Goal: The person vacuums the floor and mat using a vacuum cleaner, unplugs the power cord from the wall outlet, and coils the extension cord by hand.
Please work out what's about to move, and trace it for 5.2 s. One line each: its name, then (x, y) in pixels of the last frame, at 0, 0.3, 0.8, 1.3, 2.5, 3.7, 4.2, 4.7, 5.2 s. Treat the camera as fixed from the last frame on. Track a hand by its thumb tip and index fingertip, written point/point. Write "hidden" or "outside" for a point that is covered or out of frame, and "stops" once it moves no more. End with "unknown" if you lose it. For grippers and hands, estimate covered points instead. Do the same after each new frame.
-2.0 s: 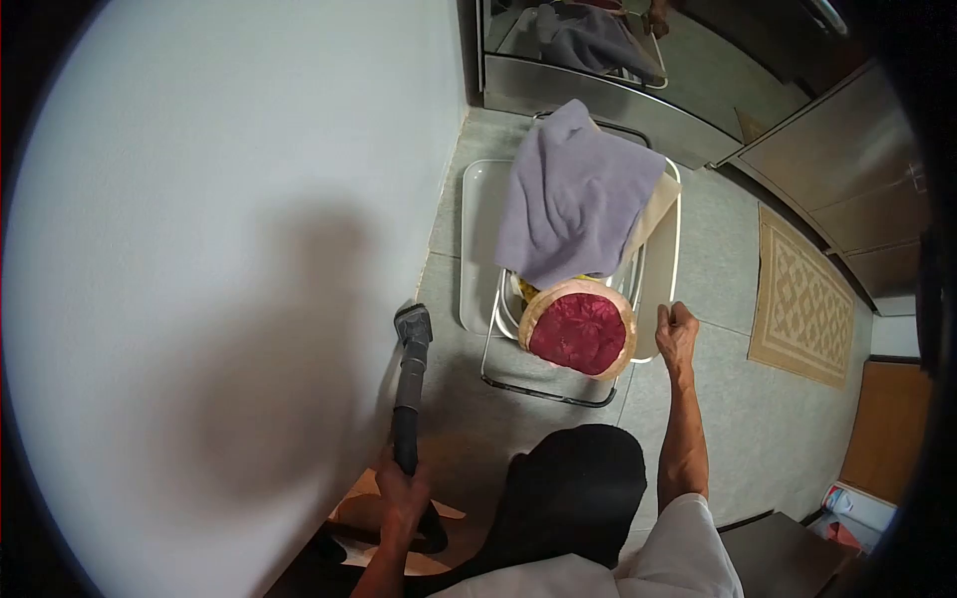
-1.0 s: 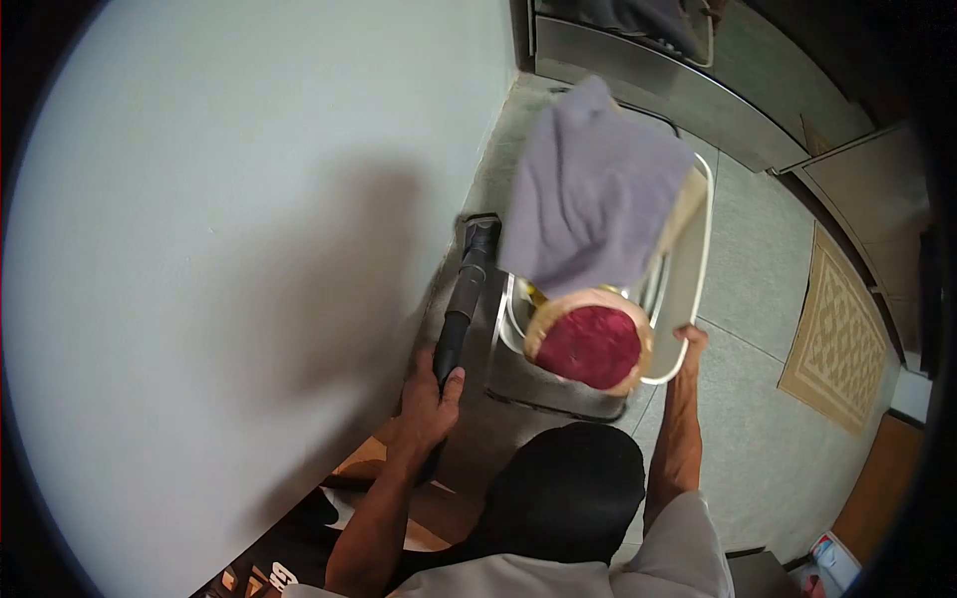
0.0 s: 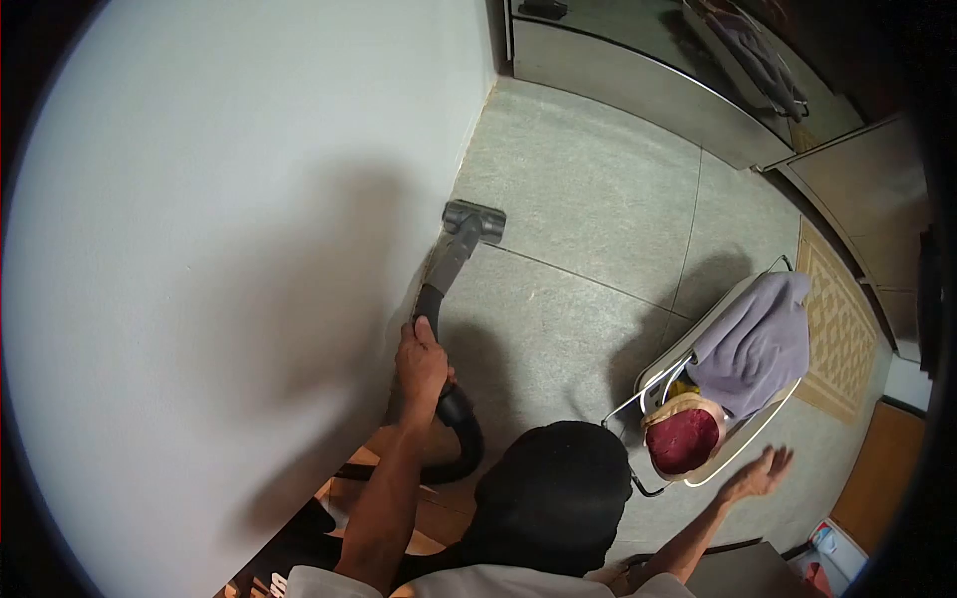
white tiered rack with purple towel: (721, 381) (721, 381) (721, 381) (721, 381) (721, 381) (721, 381) (721, 381) (720, 374) (693, 360)
vacuum hose with floor nozzle: (452, 260) (449, 323) (476, 160) (470, 121) (451, 397) (584, 156) (575, 290) (497, 343) (503, 525)
left hand: (422, 326)/(432, 344) (424, 371)/(421, 377) (496, 235)/(458, 198) (472, 171)/(440, 145) (404, 483)/(389, 447) (584, 219)/(556, 186) (506, 375)/(501, 326) (440, 437)/(423, 396) outside
right hand: (763, 449)/(776, 441) (481, 342)/(468, 301) (484, 160)/(483, 138) (481, 119)/(481, 112) (464, 405)/(457, 383) (587, 167)/(587, 145) (665, 360)/(686, 336) (736, 434)/(732, 426) (740, 396)/(733, 382)

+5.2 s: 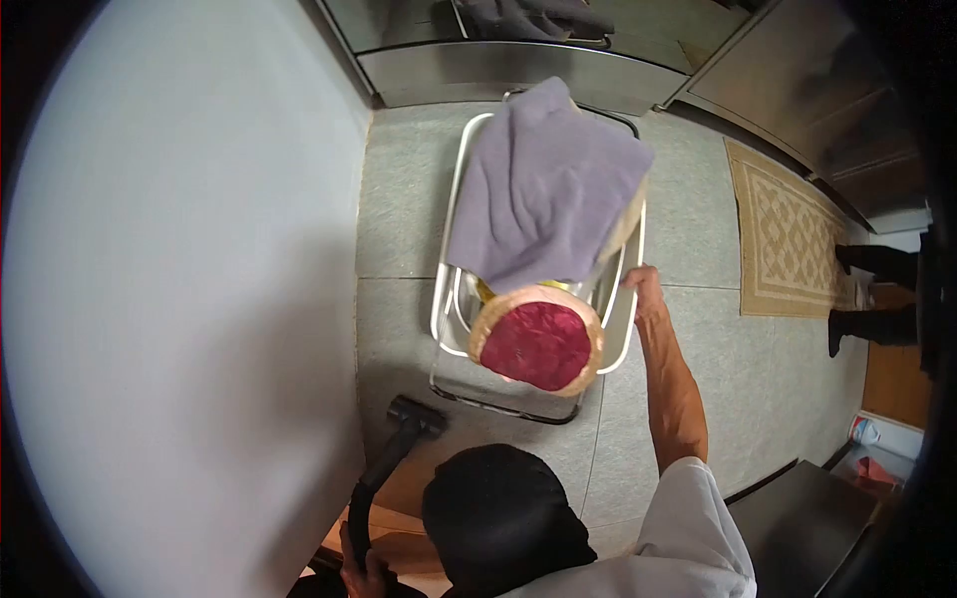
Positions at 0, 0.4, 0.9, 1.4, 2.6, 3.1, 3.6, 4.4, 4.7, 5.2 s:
white tiered rack with purple towel: (541, 254) (503, 253) (468, 269) stops
vacuum hose with floor nozzle: (389, 456) (449, 473) (565, 409) (668, 203) (658, 370) (667, 371) (603, 532) (534, 581) (398, 570) outside
left hand: (368, 548)/(369, 543) (442, 570)/(408, 548) (511, 503)/(494, 469) (639, 273)/(624, 233) (608, 451)/(605, 408) (627, 444)/(615, 402) (552, 573)/(562, 540) outside/(499, 589) (336, 592)/(342, 577) outside
right hand: (623, 280)/(611, 269) (592, 261)/(573, 238) (638, 307)/(658, 285) (671, 364)/(680, 366) (682, 389)/(671, 396) (617, 383)/(648, 374) (581, 525)/(595, 524) (519, 569)/(534, 568) (361, 565)/(391, 564) outside

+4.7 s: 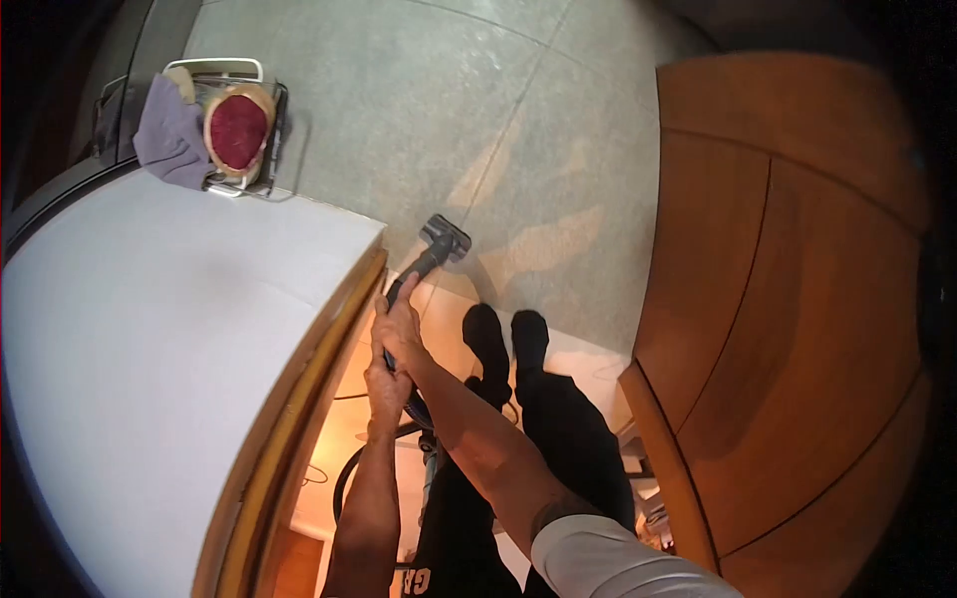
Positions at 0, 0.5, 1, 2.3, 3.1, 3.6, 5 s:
vacuum hose with floor nozzle: (422, 265) (535, 248) (594, 276) (556, 372) (404, 352) (418, 289) (392, 301)
left hand: (407, 349)/(389, 327) (513, 326)/(509, 302) (573, 343)/(576, 314) (531, 434)/(543, 416) (368, 420)/(375, 398) (368, 397)/(359, 365) (477, 552)/(487, 547)
right hand: (384, 294)/(422, 270) (518, 267)/(560, 266) (588, 290)/(605, 294) (555, 403)/(565, 414) (383, 383)/(414, 392) (363, 349)/(406, 344) (472, 563)/(475, 566)

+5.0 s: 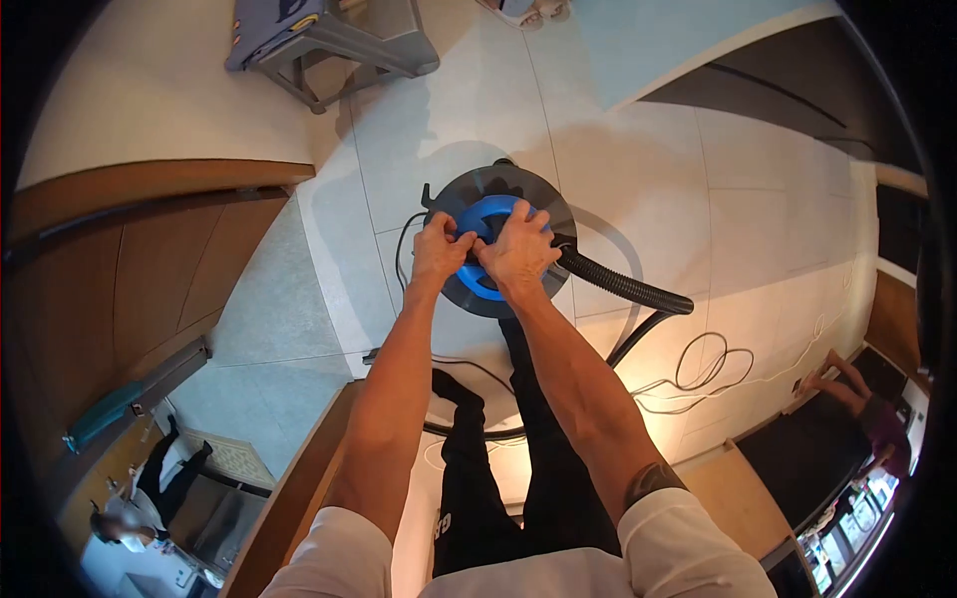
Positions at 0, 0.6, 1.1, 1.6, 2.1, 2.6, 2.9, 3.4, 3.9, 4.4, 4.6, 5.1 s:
vacuum hose with floor nozzle: (374, 359) (374, 359) (374, 359) (374, 359) (374, 359) (374, 359) (374, 359) (374, 359) (375, 358) (412, 414) (399, 419) (396, 422)
blue and black vacuum canister: (498, 242) (498, 242) (498, 242) (498, 242) (498, 242) (498, 242) (498, 242) (498, 242) (481, 236) (485, 286) (511, 333) (546, 396)
left hand: (472, 239)/(453, 230) (476, 256)/(453, 243) (438, 445)/(423, 434) (381, 462)/(379, 456) (415, 531)/(412, 524) (422, 525)/(424, 520) (471, 513)/(467, 509) (420, 423)/(418, 425) (388, 361)/(370, 356) (414, 415)/(402, 410) (415, 405)/(408, 400) (420, 427)/(416, 422)
right hand: (486, 244)/(526, 211) (495, 253)/(526, 203) (572, 369)/(587, 343) (630, 556)/(626, 554) (504, 564)/(498, 564) (597, 585)/(594, 577) (625, 531)/(629, 522) (593, 445)/(602, 435) (479, 249)/(476, 211) (468, 329)/(496, 317) (494, 386)/(521, 371) (538, 456)/(556, 440)

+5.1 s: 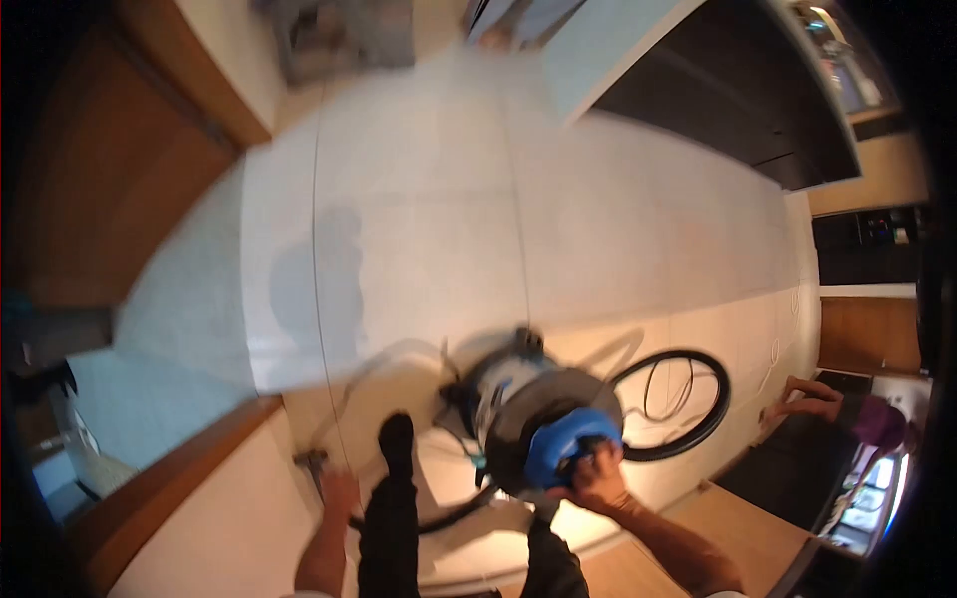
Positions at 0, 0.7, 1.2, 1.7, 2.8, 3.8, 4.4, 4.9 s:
vacuum hose with floor nozzle: (318, 475) outside hidden hidden hidden hidden hidden hidden
blue and black vacuum canister: (538, 422) (585, 471) (585, 471) hidden hidden hidden hidden hidden
left hand: (352, 482)/(347, 476) outside (699, 576)/(691, 566) (847, 539)/(853, 531) unknown
right hand: (552, 496)/(576, 467) (679, 565)/(673, 559) (713, 589)/(702, 593) unknown

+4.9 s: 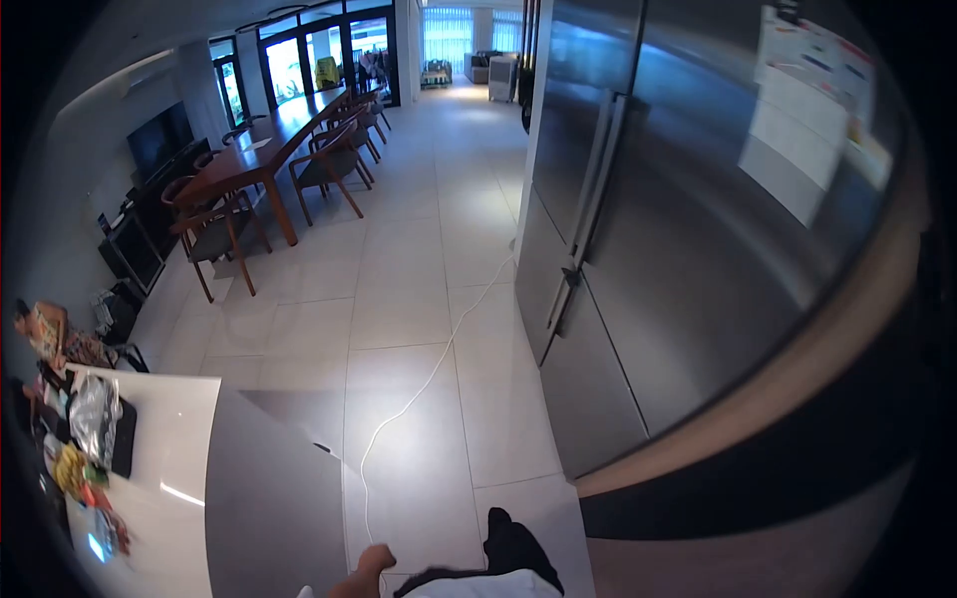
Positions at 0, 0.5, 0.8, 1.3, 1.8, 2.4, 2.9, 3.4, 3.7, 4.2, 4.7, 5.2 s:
white extension cord with plug: (411, 401) (411, 401) (411, 401) (411, 401) (411, 401) (411, 401) (411, 401) (586, 226) (570, 226) (521, 239) (535, 243) (535, 243)
black fan power cord with plug: hidden hidden hidden (554, 183) (554, 183) (554, 183) (554, 183) (554, 183) (554, 183) (554, 183) (567, 216) (578, 213)

